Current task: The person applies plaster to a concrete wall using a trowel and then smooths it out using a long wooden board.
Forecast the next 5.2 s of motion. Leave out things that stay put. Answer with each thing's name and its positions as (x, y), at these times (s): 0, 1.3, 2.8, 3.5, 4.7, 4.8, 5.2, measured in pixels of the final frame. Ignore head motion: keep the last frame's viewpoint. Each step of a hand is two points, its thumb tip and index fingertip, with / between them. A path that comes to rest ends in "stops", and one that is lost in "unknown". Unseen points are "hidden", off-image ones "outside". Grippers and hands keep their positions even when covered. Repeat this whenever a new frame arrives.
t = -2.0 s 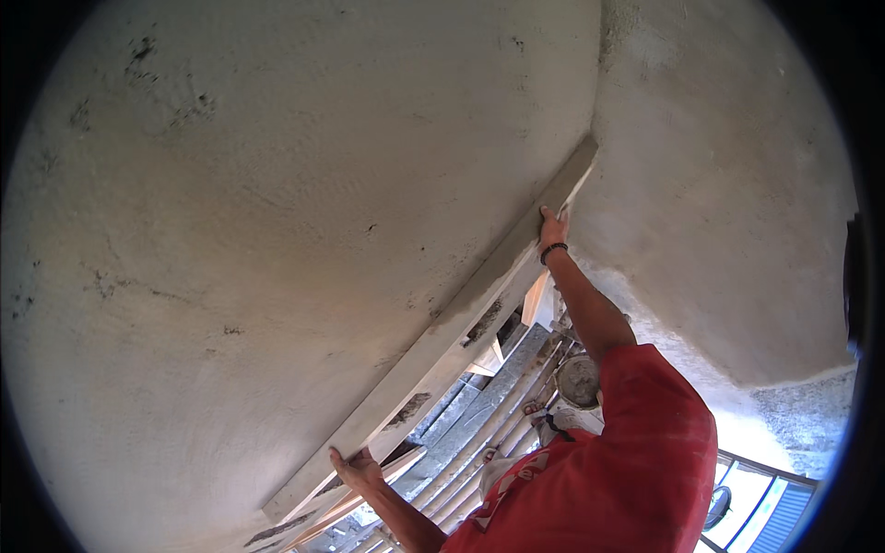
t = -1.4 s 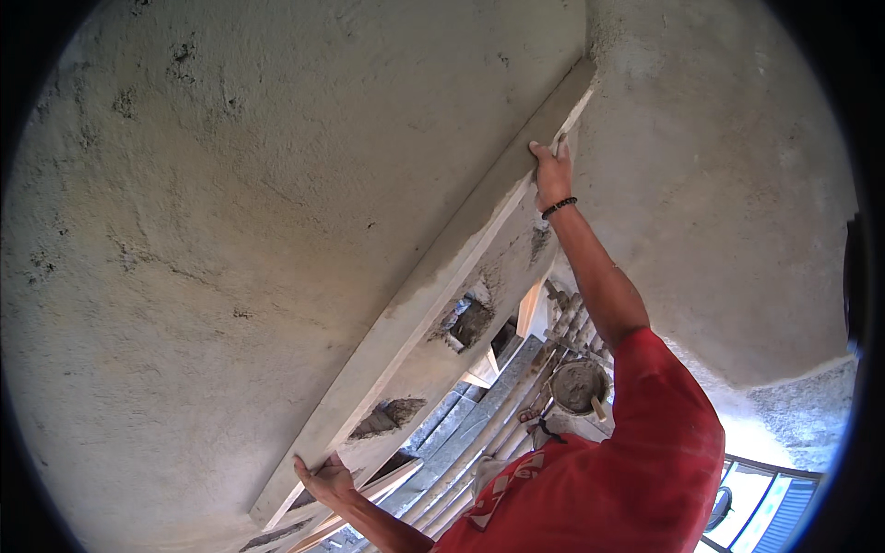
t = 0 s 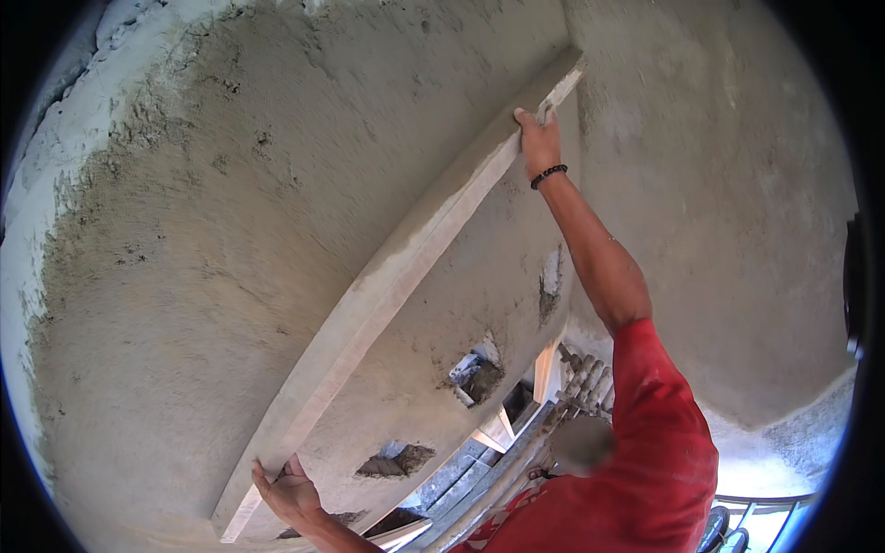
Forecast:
long wooden board: (371, 304) (428, 378) (263, 304) (395, 519) outside outside outside
left hand: (251, 469)/(256, 452) (313, 478)/(315, 471) (184, 493)/(188, 468) outside outside outside outside
right hand: (515, 112)/(531, 105) (533, 276)/(547, 265) (510, 19)/(523, 17) (538, 394)/(538, 389) (562, 454)/(566, 462) (570, 453)/(574, 462) (578, 458)/(581, 459)

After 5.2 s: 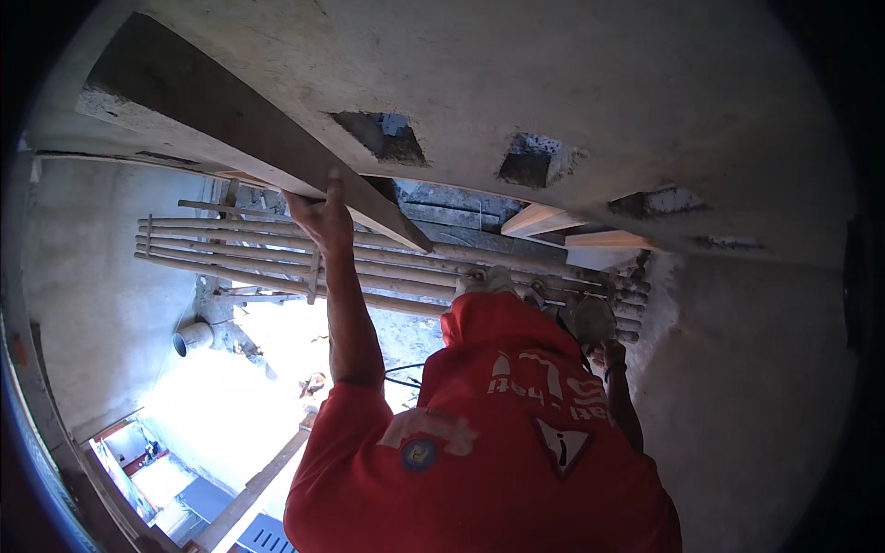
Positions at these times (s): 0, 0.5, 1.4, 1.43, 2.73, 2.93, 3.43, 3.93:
long wooden board: (311, 169) (328, 165) (382, 145) (383, 144) (451, 122) stops
left hand: (336, 173)/(303, 165) (350, 165)/(317, 160) (398, 140)/(367, 122) (397, 139)/(364, 121) unknown
right hand: (603, 339)/(601, 342) (605, 335)/(601, 337) (587, 339)/(587, 345) (585, 339)/(584, 344) (605, 330)/(595, 332) (609, 335)/(599, 337) (600, 355)/(588, 354) (553, 369)/(546, 368)

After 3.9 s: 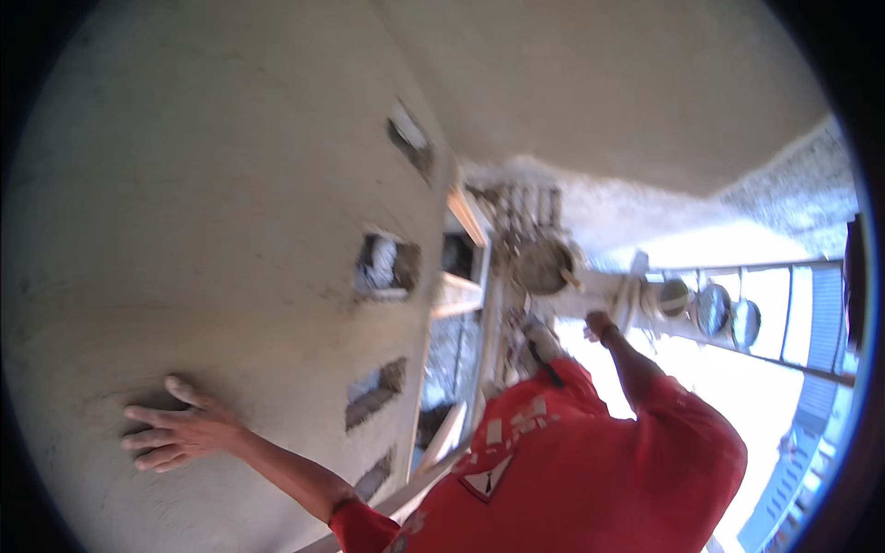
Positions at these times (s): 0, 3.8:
left hand: (172, 382)/(127, 411) (150, 412)/(126, 418)
right hand: (579, 324)/(578, 331) (561, 287)/(563, 285)

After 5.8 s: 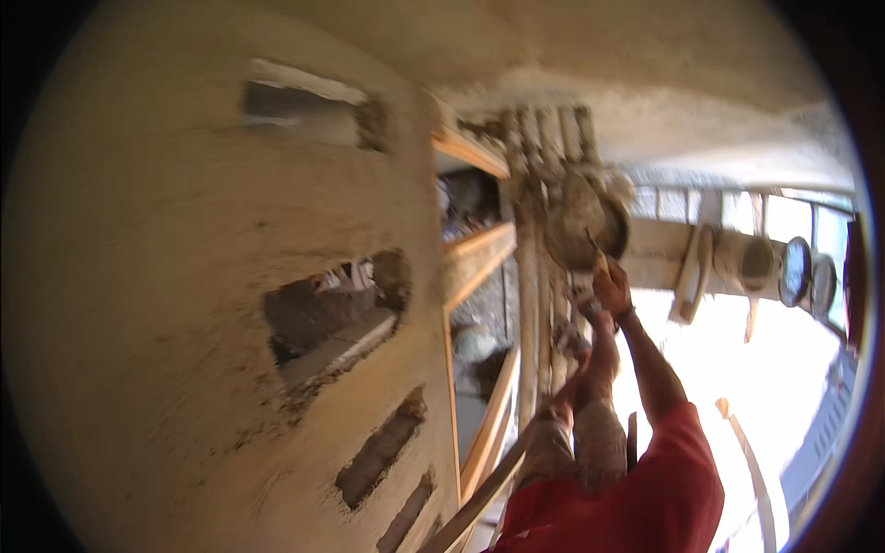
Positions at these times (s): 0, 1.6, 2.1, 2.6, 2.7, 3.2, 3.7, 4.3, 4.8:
trowel with wooden handle: (595, 246) (621, 283) (604, 269) (592, 265) (598, 268) hidden (77, 123) (630, 298) (609, 266)
right hand: (600, 269)/(599, 271) (624, 324)/(623, 316) (602, 272)/(606, 283) (597, 284)/(593, 286) (603, 278)/(594, 269) unknown

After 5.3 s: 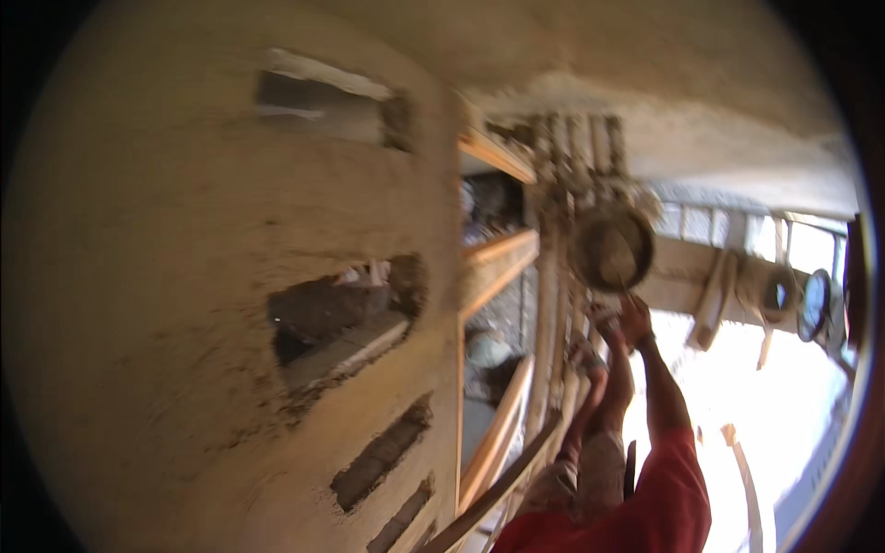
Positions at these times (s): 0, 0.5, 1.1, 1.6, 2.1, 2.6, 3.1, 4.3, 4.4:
trowel with wooden handle: (624, 286) (731, 61) hidden hidden hidden (642, 240) (649, 301) (750, 227) (814, 226)
right hand: (621, 294)/(619, 296) (710, 91)/(698, 76) unknown

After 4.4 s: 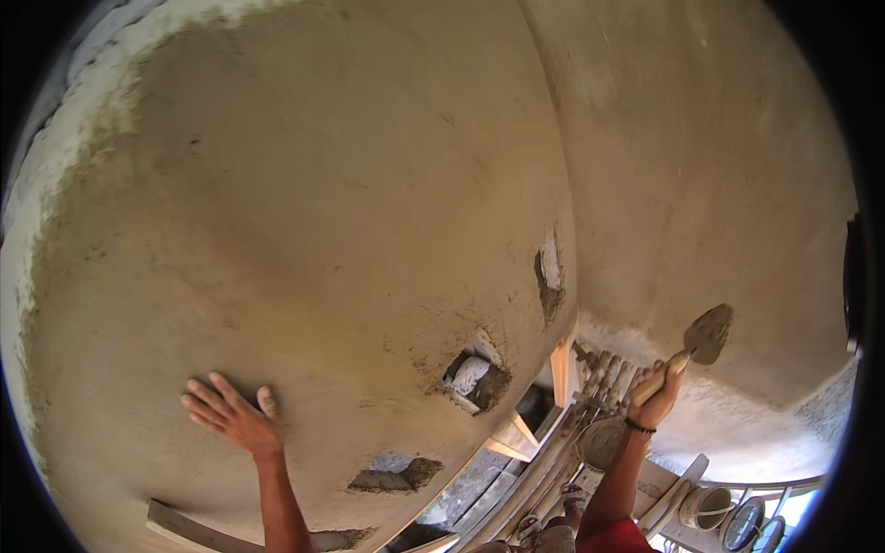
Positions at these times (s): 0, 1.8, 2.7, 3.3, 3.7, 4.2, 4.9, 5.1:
trowel with wooden handle: (690, 353) (613, 487) (620, 467) (715, 373) (709, 402) (719, 416) (626, 464) (623, 466)
left hand: (263, 388)/(212, 373) (234, 381)/(188, 369) (277, 369)/(231, 350) unknown
right hand: (677, 368)/(676, 355) (606, 492)/(607, 501) (619, 465)/(614, 466) (704, 386)/(697, 373) (700, 413)/(695, 402) (693, 408)/(708, 401) (618, 473)/(622, 468) (615, 472)/(615, 475)

